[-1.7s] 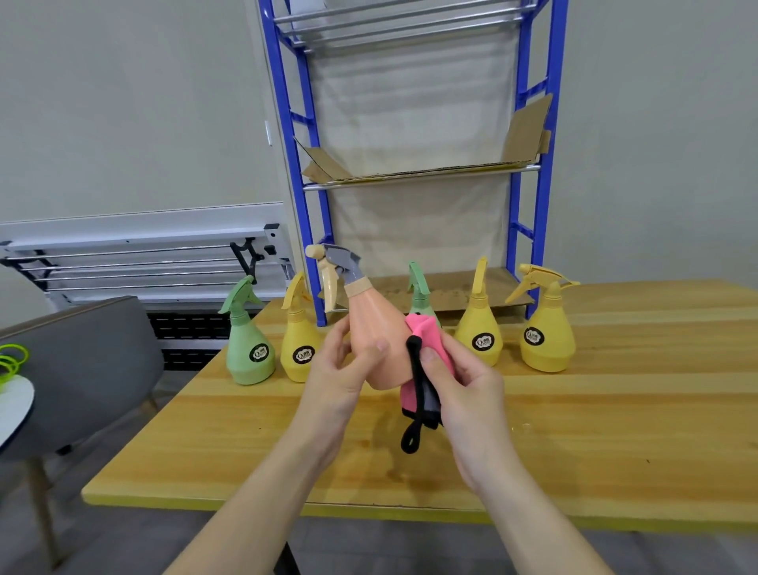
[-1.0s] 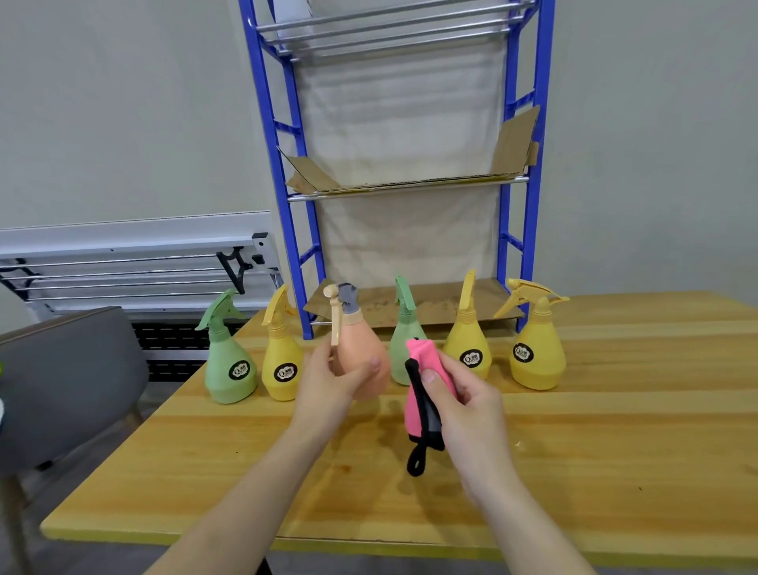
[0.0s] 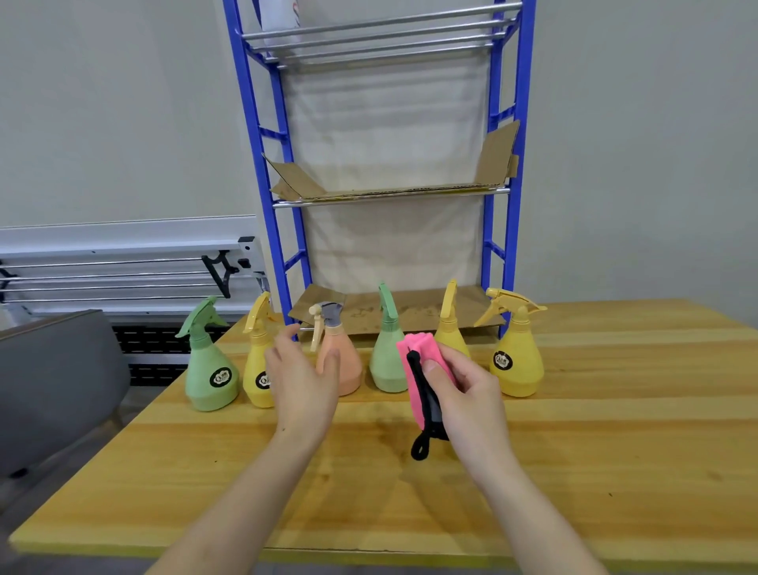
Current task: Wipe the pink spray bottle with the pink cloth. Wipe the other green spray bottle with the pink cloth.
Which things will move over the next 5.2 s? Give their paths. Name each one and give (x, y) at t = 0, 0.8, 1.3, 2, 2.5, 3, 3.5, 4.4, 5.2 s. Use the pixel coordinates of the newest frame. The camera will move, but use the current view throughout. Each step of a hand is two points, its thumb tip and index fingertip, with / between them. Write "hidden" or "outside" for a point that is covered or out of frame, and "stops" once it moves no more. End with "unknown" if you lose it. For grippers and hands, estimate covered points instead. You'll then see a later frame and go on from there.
pink cloth with black trim: (422, 378) (490, 354) (447, 326) (367, 339) (365, 341) (364, 344) (363, 344) (424, 342) (407, 331)
green spray bottle: (387, 347) (404, 343) (374, 396) (366, 412) (363, 413) (360, 416) (354, 418) (352, 421) (365, 424)
left hand: (332, 351)/(297, 326) (382, 311)/(376, 298) (345, 351)/(354, 337) (380, 380)/(368, 367) (377, 381)/(364, 368) (374, 382)/(363, 369) (372, 385)/(363, 372) (367, 386)/(356, 374) (372, 390)/(360, 364)
right hand: (427, 358)/(416, 341) (497, 346)/(483, 327) (455, 321)/(438, 298) (382, 330)/(355, 317) (358, 358)/(358, 340) (355, 369)/(366, 352) (348, 365)/(359, 351) (412, 328)/(408, 317) (406, 324)/(397, 303)

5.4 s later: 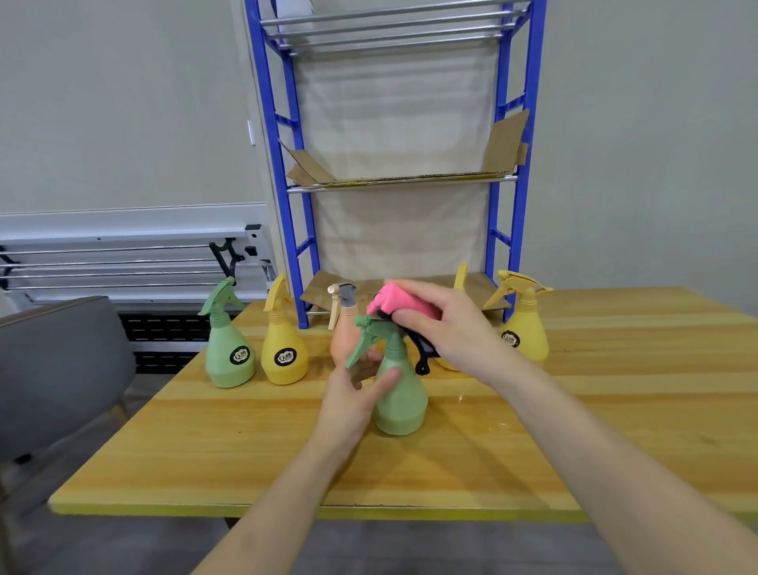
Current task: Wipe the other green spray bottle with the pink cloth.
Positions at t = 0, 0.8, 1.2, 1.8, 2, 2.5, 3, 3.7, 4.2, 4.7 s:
pink cloth with black trim: (403, 305) (393, 323) (420, 318) (434, 360) (414, 364) (413, 369) (414, 369) (412, 364) (420, 381) (419, 389)
left hand: (405, 369)/(390, 347) (402, 374)/(393, 363) (403, 376)/(387, 353) (374, 347)/(368, 329) (382, 339)/(387, 341) (396, 340)/(392, 333) (388, 360)/(384, 341) (387, 358)/(377, 337) (376, 365)/(360, 354) (377, 376)/(375, 361)
right hand: (396, 311)/(384, 284) (376, 339)/(376, 313) (419, 314)/(409, 302) (432, 359)/(426, 337) (407, 368)/(408, 333) (407, 375)/(399, 351) (408, 371)/(397, 350) (406, 367)/(396, 361) (415, 383)/(402, 379) (410, 392)/(400, 379)

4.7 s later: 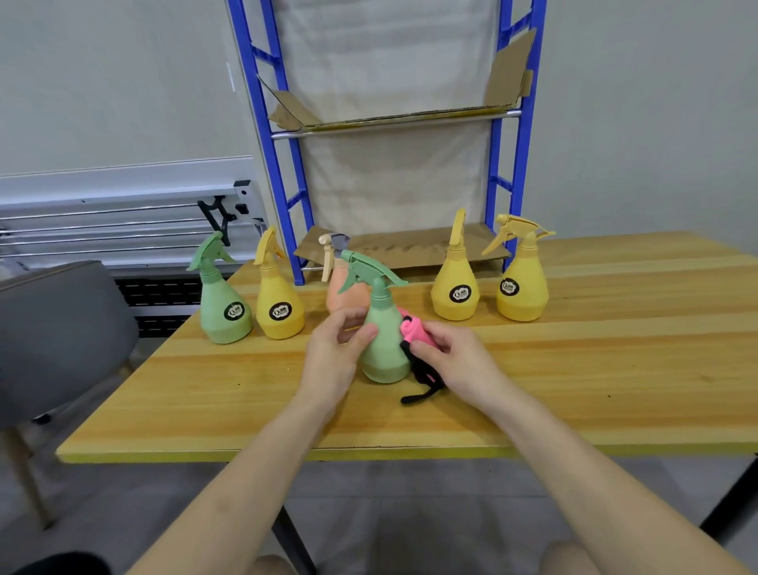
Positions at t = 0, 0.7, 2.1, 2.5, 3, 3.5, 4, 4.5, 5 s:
pink cloth with black trim: (416, 337) (411, 341) (407, 339) (396, 310) (392, 312) (404, 347) (435, 327) (374, 311) (413, 321)
green spray bottle: (384, 330) (378, 327) (375, 326) (375, 327) (373, 327) (366, 328) (376, 317) (346, 291) (371, 305)
left hand: (373, 326)/(371, 311) (368, 321)/(365, 299) (365, 302)/(361, 287) (376, 293)/(371, 278) (364, 307)/(368, 290) (352, 308)/(365, 294) (353, 276)/(370, 275) (330, 260)/(355, 260) (349, 262)/(369, 263)
right hand: (407, 340)/(396, 328) (406, 349)/(397, 338) (405, 347)/(410, 361) (389, 313)/(380, 317) (387, 316)/(374, 313) (401, 352)/(409, 368) (443, 310)/(424, 311) (380, 339)/(368, 293) (406, 299)/(384, 288)

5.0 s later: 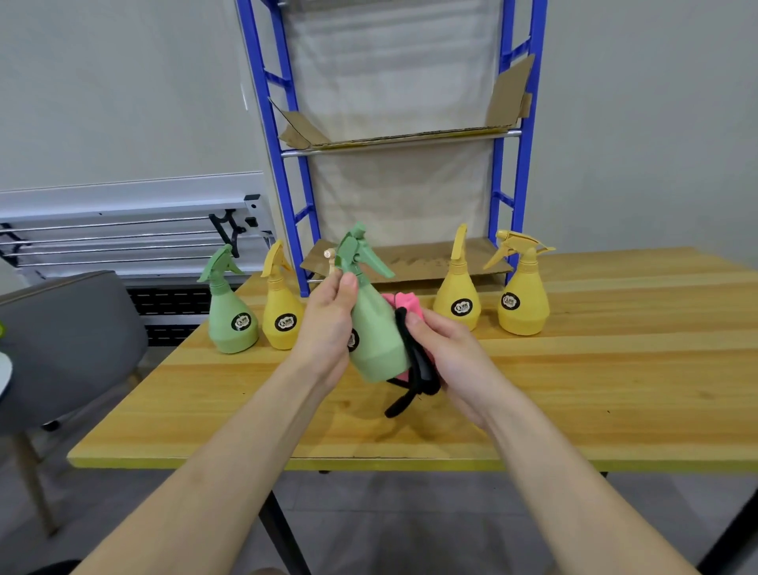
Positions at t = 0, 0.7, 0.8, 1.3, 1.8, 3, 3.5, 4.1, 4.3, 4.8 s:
pink cloth with black trim: (413, 334) (374, 315) (375, 310) (415, 332) (386, 303) (424, 319) (428, 313) (472, 320) (484, 307) (498, 289)
green spray bottle: (373, 318) (344, 300) (346, 297) (367, 300) (362, 291) (384, 297) (396, 287) (408, 285) (406, 292) (398, 284)
left hand: (352, 276)/(372, 277) (321, 272)/(342, 278) (321, 269)/(342, 275) (335, 244)/(340, 260) (347, 248)/(357, 270) (391, 283)/(386, 272) (424, 286)/(403, 272) (430, 290)/(394, 258) (428, 297)/(391, 268) (426, 293)/(387, 264)
right hand: (407, 313)/(385, 302) (377, 349)/(368, 309) (375, 341)/(375, 295) (419, 296)/(395, 286) (381, 331)/(389, 284) (418, 320)/(420, 285) (419, 336)/(432, 288) (465, 319)/(467, 289) (478, 304)/(480, 276) (493, 287)/(494, 260)

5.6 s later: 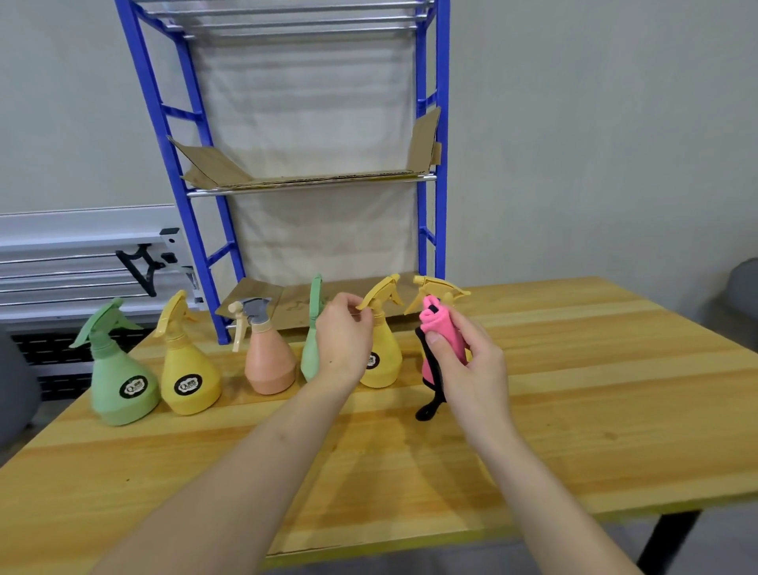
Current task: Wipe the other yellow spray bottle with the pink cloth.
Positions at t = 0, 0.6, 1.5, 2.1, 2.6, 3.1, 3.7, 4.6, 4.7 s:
pink cloth with black trim: (438, 336) (408, 319) (345, 344) (352, 341) (351, 340) (350, 336) (374, 344) (351, 298) (331, 311)
yellow spray bottle: (380, 341) (338, 402) (338, 415) (340, 413) (340, 413) (335, 412) (336, 412) (338, 401) (340, 401)
left hand: (363, 308)/(364, 305) (316, 349)/(319, 341) (341, 380)/(328, 369) (339, 380)/(328, 367) (340, 381)/(328, 368) (328, 383)/(321, 362) (335, 383)/(314, 372) (332, 402)/(303, 367) (333, 402)/(304, 366)
right hand: (433, 332)/(435, 302) (401, 316)/(394, 286) (337, 357)/(328, 329) (342, 358)/(333, 332) (342, 360)/(339, 336) (346, 322)/(340, 331) (379, 319)/(361, 313) (351, 297)/(349, 266) (333, 314)/(324, 284)

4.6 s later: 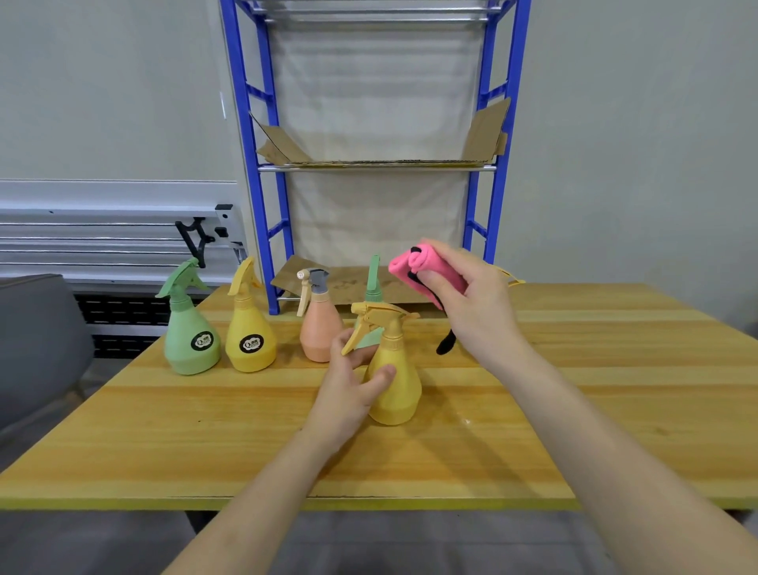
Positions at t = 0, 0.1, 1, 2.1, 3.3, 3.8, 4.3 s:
pink cloth with black trim: (423, 270) (402, 281) (393, 311) (442, 355) (405, 374) (427, 360) (408, 380)
yellow spray bottle: (393, 371) (395, 371) (396, 373) (397, 375) (378, 371) stops
left hand: (390, 370)/(362, 336) (391, 370)/(363, 335) (397, 369)/(363, 327) (390, 331)/(366, 297) (382, 326)/(384, 323) (358, 354)/(340, 346) (364, 365)/(363, 348)
right hand: (424, 269)/(423, 240) (405, 283)/(397, 256) (382, 326)/(376, 300) (435, 352)/(427, 339) (401, 379)/(402, 391) (431, 355)/(414, 352) (405, 387)/(402, 397)

